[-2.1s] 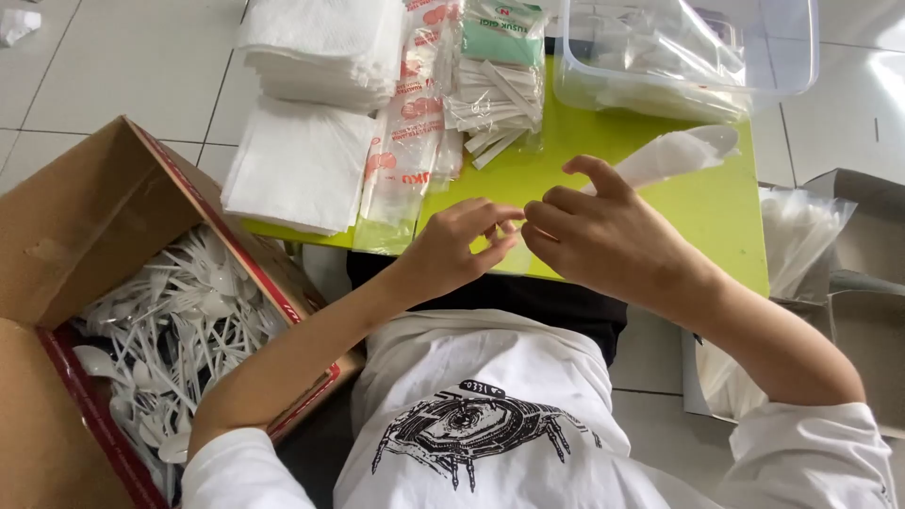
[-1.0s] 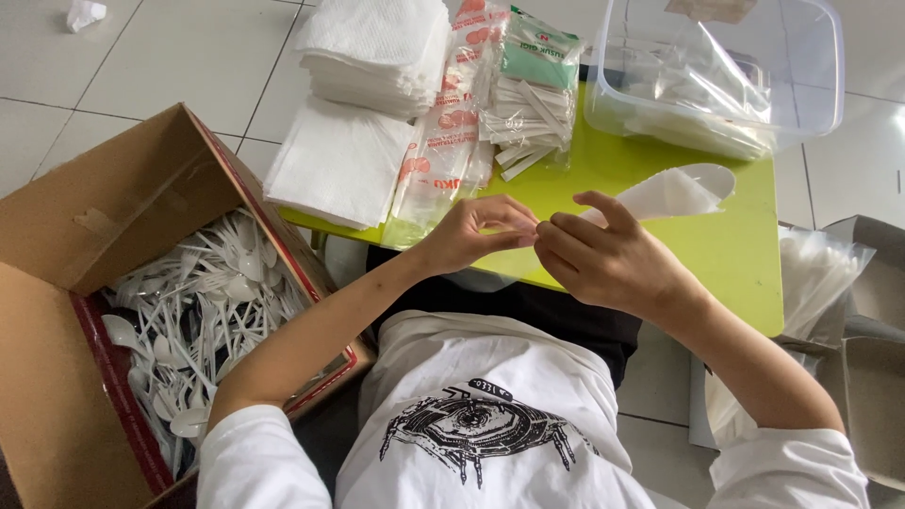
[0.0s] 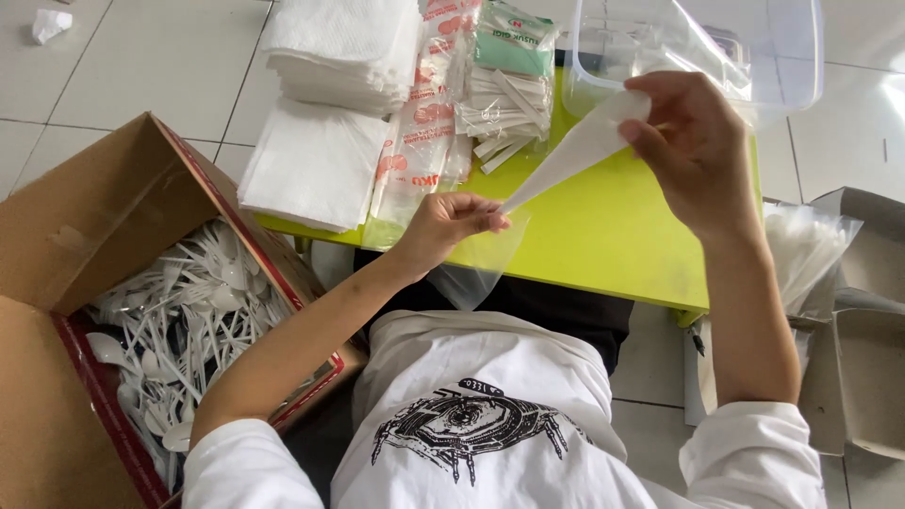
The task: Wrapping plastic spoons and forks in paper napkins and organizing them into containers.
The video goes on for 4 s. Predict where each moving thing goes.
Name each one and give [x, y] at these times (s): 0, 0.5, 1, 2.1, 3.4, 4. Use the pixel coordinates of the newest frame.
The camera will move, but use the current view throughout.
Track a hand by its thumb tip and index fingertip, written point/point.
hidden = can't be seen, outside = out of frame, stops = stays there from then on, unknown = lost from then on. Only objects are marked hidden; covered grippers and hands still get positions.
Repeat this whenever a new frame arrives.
napkin-wrapped cutlery bundle: [583, 146] [520, 178] [487, 235] [670, 39] hidden hidden
clear plastic sleeve: [475, 266] [470, 274] [489, 261] [669, 34] hidden hidden
left hand: [499, 225]/[503, 217] [505, 228]/[508, 222] [499, 181]/[499, 183] [644, 8]/[639, 11] [69, 315]/[66, 329] [201, 337]/[193, 332]
right hand: [621, 135]/[635, 91] [557, 165]/[560, 131] [498, 183]/[485, 178] [704, 39]/[716, 17] unknown

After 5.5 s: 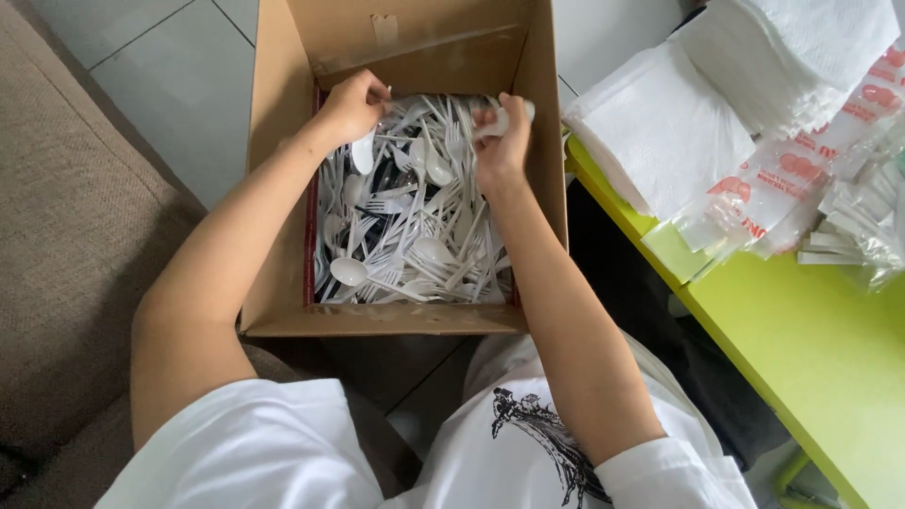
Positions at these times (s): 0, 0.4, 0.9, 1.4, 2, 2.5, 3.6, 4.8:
white plastic spoon: [503, 119] [479, 112] [483, 94] [447, 95] [433, 89] [412, 93] hidden hidden
white plastic fork: hidden hidden hidden [446, 81] [424, 81] [411, 96] hidden hidden
white paper napkin: [662, 130] [662, 130] [662, 130] [662, 130] [662, 130] [662, 130] [662, 130] outside
left hand: [382, 114]/[382, 101] [391, 162]/[412, 149] [430, 137]/[422, 136] [443, 79]/[431, 78] [417, 66]/[422, 45] [402, 73]/[415, 31] [710, 215]/[720, 142] [876, 217]/outside
right hand: [507, 100]/[503, 98] [472, 119]/[494, 104] [478, 128]/[481, 100] [455, 119]/[440, 92] [438, 121]/[442, 93] [415, 142]/[404, 111] outside outside/[898, 119]

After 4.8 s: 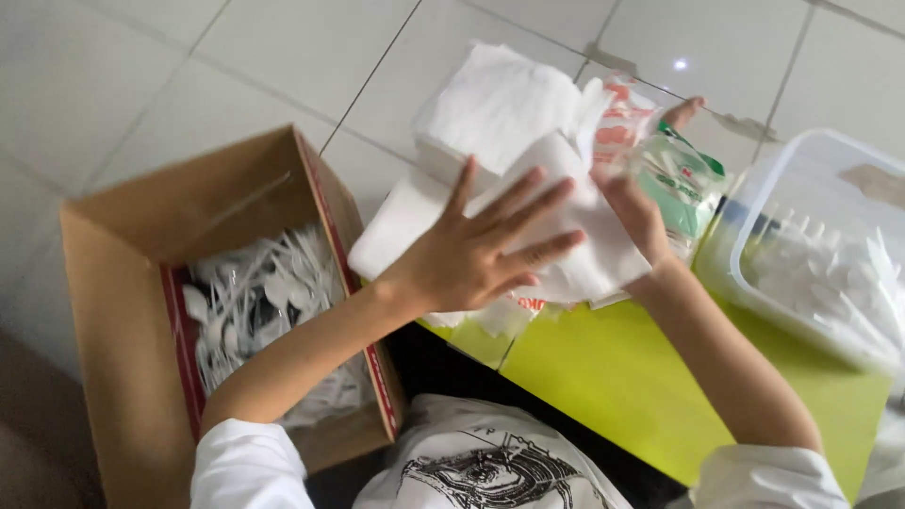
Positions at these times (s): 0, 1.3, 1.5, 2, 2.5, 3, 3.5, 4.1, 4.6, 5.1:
white plastic spoon: hidden outside outside [671, 456] [648, 467] [652, 462] [657, 461] [653, 455] [648, 442] [640, 439]
white plastic fork: hidden outside outside [671, 456] [648, 467] [653, 461] [658, 460] [654, 454] [648, 440] [641, 438]
white paper napkin: [573, 226] [645, 432] [631, 438] [691, 432] stops
left hand: [544, 272]/[577, 232] [657, 376]/[713, 367] [641, 421]/[665, 407] [657, 498]/[650, 431] [616, 487]/[635, 487] [635, 451]/[639, 455] [641, 458]/[645, 460] [627, 441]/[640, 449] [601, 422]/[636, 428] [604, 427]/[627, 432]
right hand: [604, 188]/[557, 169] outside outside [717, 502]/[722, 478] [682, 496]/[672, 469] [688, 491]/[683, 482] [705, 488]/[703, 480] [704, 491]/[698, 480] [705, 508]/[699, 487] outside/[723, 481]

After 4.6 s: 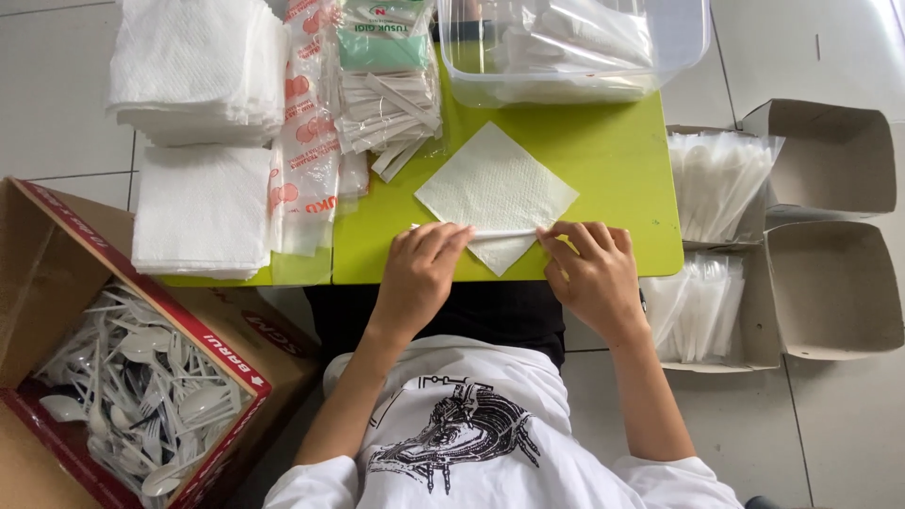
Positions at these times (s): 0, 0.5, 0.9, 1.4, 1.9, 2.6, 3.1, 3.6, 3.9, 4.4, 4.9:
white paper napkin: [496, 194] [496, 194] [496, 194] [496, 194] [491, 190] [490, 185] [489, 180] [485, 179] [479, 179] [476, 185] [483, 187]
right hand: [556, 254]/[542, 241] [572, 260]/[555, 222] [504, 287]/[504, 256] [501, 281]/[502, 264] [505, 278]/[505, 268] [509, 251]/[479, 227] [500, 231]/[465, 201] [494, 234]/[479, 205] [497, 216]/[491, 190] [513, 204]/[509, 182] [507, 238]/[497, 233]

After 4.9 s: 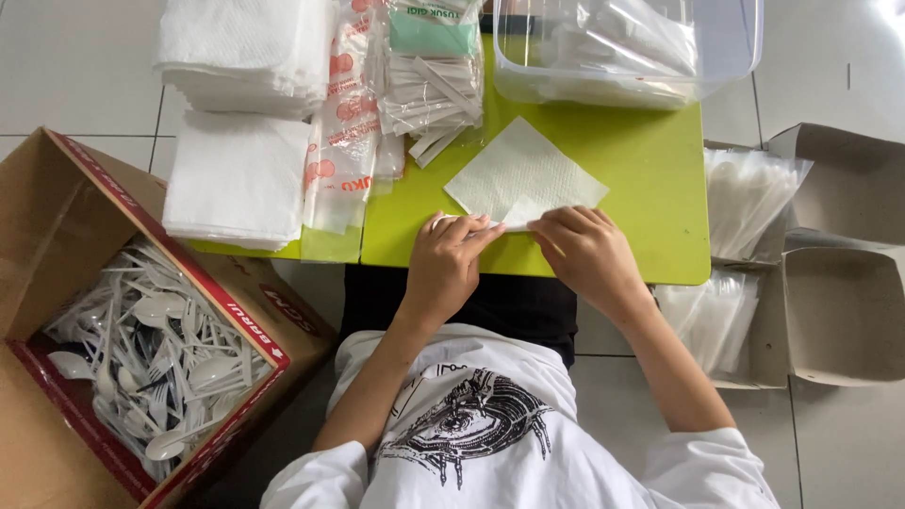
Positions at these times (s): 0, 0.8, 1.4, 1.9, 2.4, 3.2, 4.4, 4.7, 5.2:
white paper napkin: [525, 181] [511, 195] [510, 201] [507, 202] [506, 204] [505, 201] [501, 220] [499, 217] [494, 223]
left hand: [479, 240]/[505, 226] [469, 246]/[467, 234] [480, 250]/[459, 221] [449, 228]/[435, 220] [428, 234]/[448, 218] [441, 224]/[441, 193] [441, 230]/[449, 209] [432, 238]/[447, 207] [437, 217]/[429, 203]
right hand: [542, 235]/[533, 228] [561, 235]/[534, 225] [553, 226]/[547, 223] [548, 225]/[540, 217] [553, 224]/[547, 220] [561, 221]/[549, 210] stops

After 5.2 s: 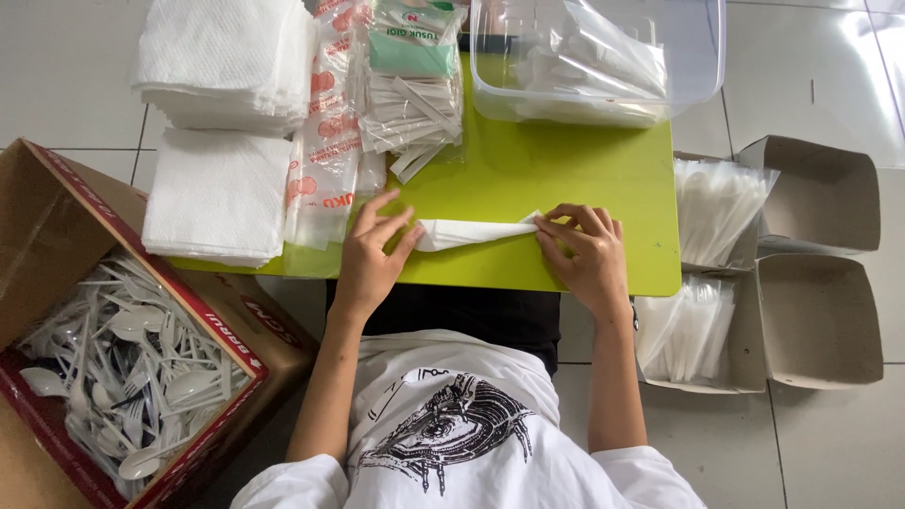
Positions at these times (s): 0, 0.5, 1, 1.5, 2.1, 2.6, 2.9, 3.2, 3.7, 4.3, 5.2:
white paper napkin: [478, 232] [485, 234] [495, 231] [488, 243] [492, 238] [493, 245] [497, 240] [499, 240] [497, 232] [503, 235] [416, 273]
left hand: [421, 225]/[414, 212] [429, 257]/[424, 232] [429, 253]/[426, 237] [417, 241]/[415, 271] [416, 254]/[412, 232] [430, 280]/[434, 251] [433, 271]/[435, 250] [433, 270]/[436, 257] [428, 248]/[433, 278] [422, 251]/[429, 269] [365, 289]/[329, 240]
right hand: [537, 232]/[534, 224] [549, 228]/[541, 225] [558, 234]/[560, 219] [555, 230]/[559, 218] [561, 219]/[564, 208] [564, 220]/[565, 206] [565, 220]/[566, 204] [569, 218]/[569, 202] [573, 215]/[575, 200] [581, 217]/[584, 209] [470, 222]/[470, 216]

